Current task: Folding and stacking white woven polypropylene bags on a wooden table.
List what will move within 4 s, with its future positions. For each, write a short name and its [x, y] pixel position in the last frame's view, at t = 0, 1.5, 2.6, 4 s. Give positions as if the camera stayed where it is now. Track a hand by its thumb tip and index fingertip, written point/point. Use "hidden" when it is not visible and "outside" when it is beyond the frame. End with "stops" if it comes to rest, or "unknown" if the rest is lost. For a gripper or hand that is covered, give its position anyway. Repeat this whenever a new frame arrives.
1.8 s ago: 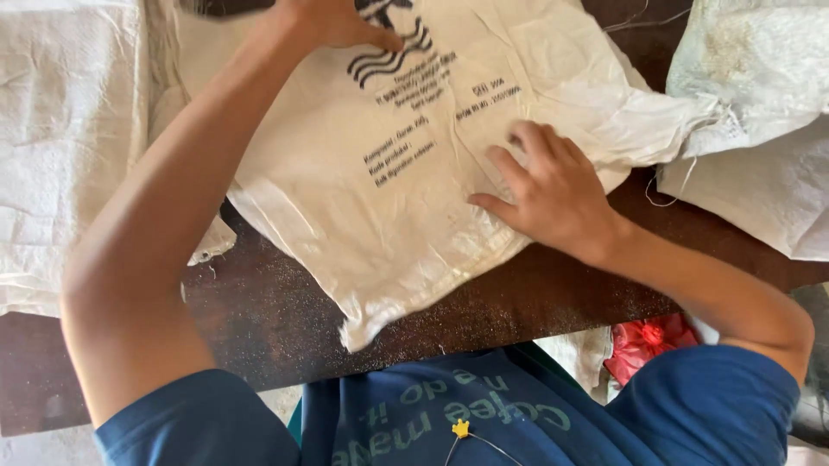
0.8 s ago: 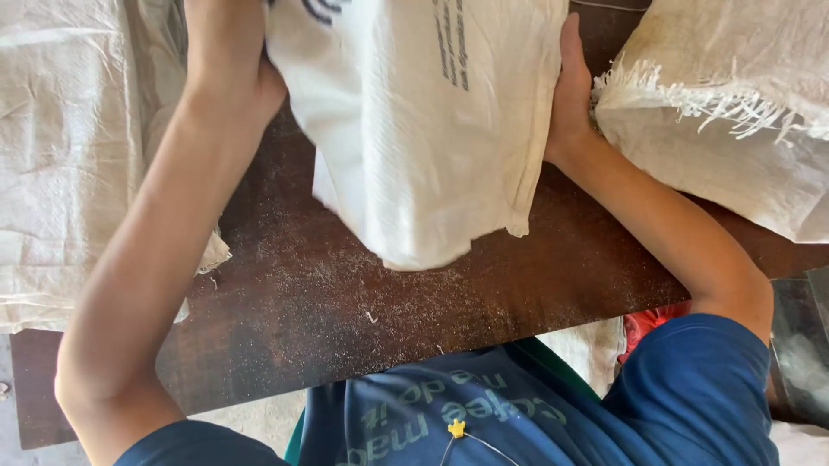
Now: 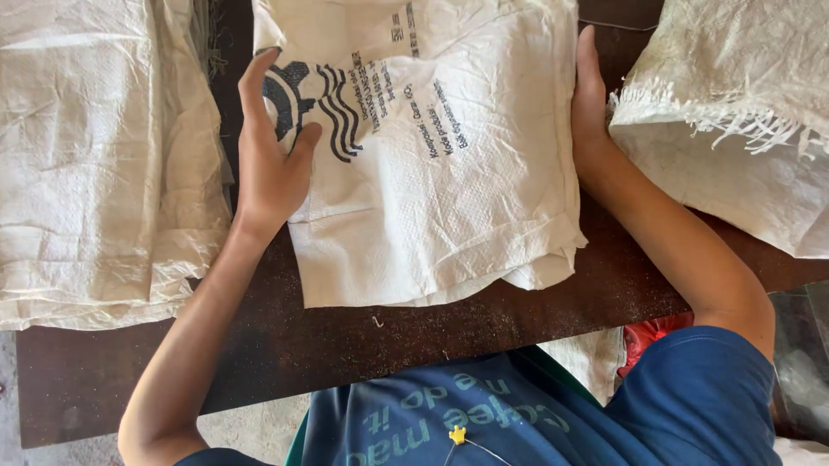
white woven bag with gear logo: [425, 129] [408, 145] [56, 170] outside
left hand: [318, 125]/[260, 56] [309, 141]/[256, 81] outside [11, 144]/outside
right hand: [593, 29]/[517, 33] [542, 88]/[500, 85] [164, 122]/[177, 57] [41, 147]/[24, 76]

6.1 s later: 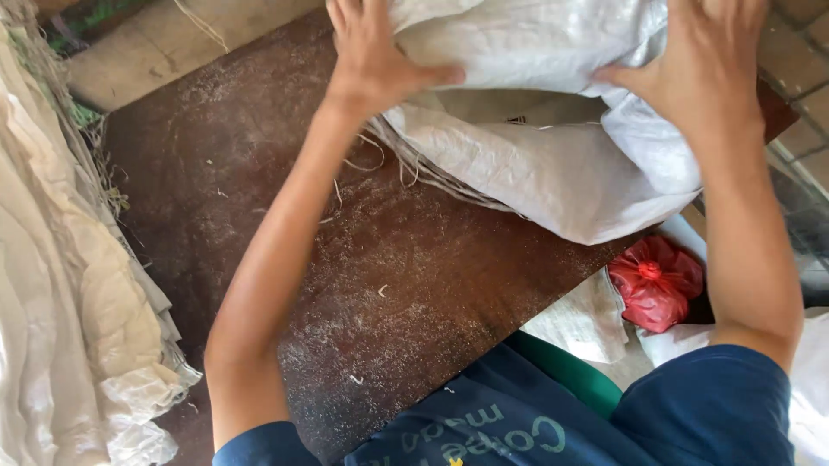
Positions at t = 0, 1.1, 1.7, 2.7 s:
large white sack filled with bags: [544, 97] [569, 71] [577, 79] [560, 58]
left hand: [448, 69]/outside [434, 13]/[425, 18] [432, 72]/[411, 77] [418, 69]/outside
right hand: [593, 96]/outside outside [667, 89]/[672, 100] [700, 106]/[759, 64]

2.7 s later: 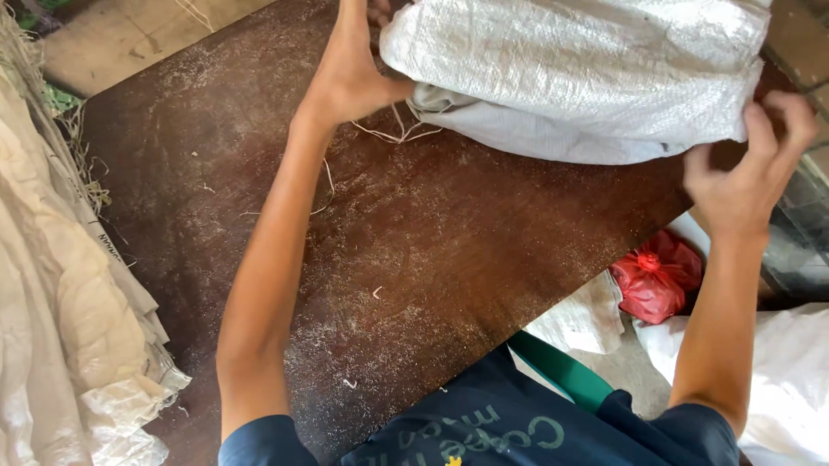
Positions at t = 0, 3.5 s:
large white sack filled with bags: [576, 71] [627, 55]
left hand: [426, 72]/outside [459, 73]/outside

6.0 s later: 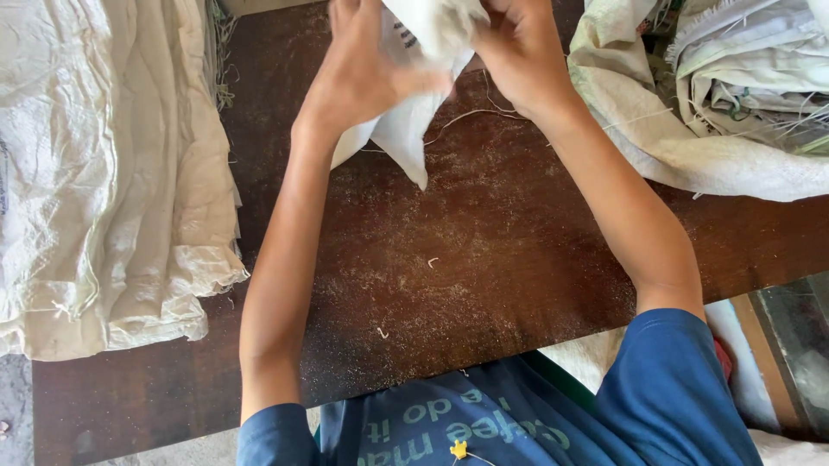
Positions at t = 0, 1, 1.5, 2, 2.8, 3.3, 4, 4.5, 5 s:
white woven bag with green patch: [408, 65] [437, 89] [434, 111] [441, 110] [394, 117] [393, 137] [424, 130] [420, 142] [348, 165]

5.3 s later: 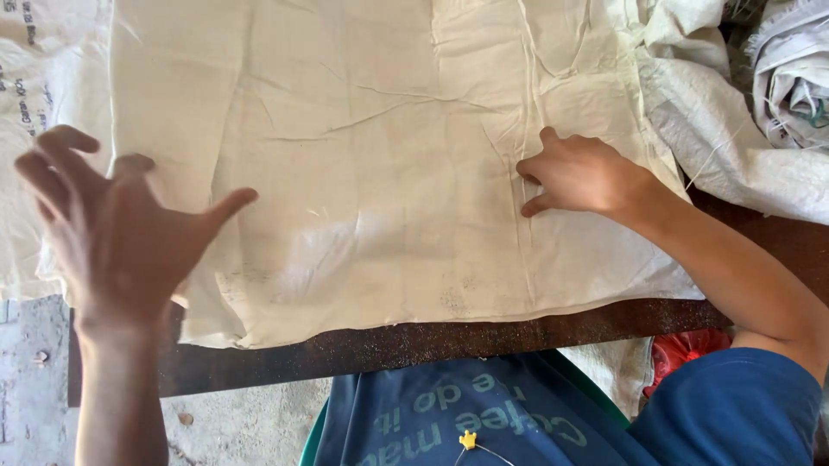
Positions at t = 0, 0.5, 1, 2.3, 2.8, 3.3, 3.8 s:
white woven bag with green patch: [382, 162] [332, 169] [346, 178] [347, 179] [328, 182] [331, 179] [313, 194]
right hand: [526, 215]/[535, 178] [526, 220]/[541, 187] [519, 191]/[535, 156] unknown

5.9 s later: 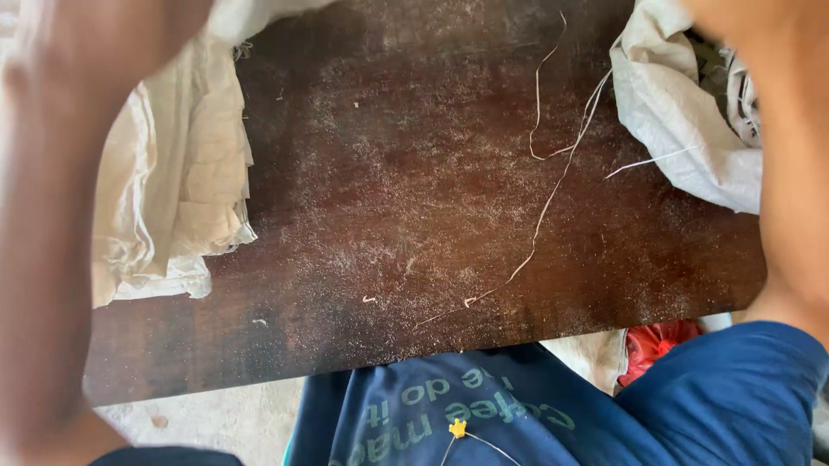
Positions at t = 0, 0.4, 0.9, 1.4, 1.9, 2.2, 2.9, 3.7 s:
white woven bag with green patch: [266, 13] [446, 138] [446, 140] [455, 176] [457, 167] [457, 167] [457, 167] [502, 154]
left hand: [219, 42]/[252, 15] [303, 229]/[344, 204] [349, 247]/[403, 159] [375, 275]/[402, 192] [423, 271]/[432, 187] [467, 334]/[497, 257] [453, 312]/[487, 273] [399, 243]/[422, 233]

